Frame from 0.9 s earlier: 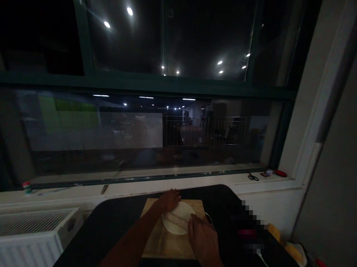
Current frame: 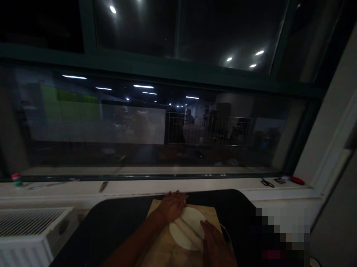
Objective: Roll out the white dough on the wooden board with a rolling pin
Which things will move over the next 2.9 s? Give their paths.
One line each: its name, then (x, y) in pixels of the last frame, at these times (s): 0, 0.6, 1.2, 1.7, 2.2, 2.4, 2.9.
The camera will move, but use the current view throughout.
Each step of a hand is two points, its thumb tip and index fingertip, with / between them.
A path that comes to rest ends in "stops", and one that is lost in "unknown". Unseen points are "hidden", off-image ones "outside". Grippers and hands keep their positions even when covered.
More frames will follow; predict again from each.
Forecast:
wooden rolling pin: (189, 231) (182, 255) (191, 220) (184, 224) (174, 236) (168, 245) (176, 248)
left hand: (185, 201)/(188, 197) (164, 234)/(167, 216) (188, 200)/(194, 199) (180, 203)/(186, 193) (167, 223)/(173, 212) (160, 237)/(168, 224) (161, 227)/(167, 222)
right hand: (208, 243)/(199, 223) outside/(191, 249) (196, 234)/(194, 221) (190, 240)/(188, 224) (190, 260)/(179, 234) outside/(172, 249) outside/(185, 251)

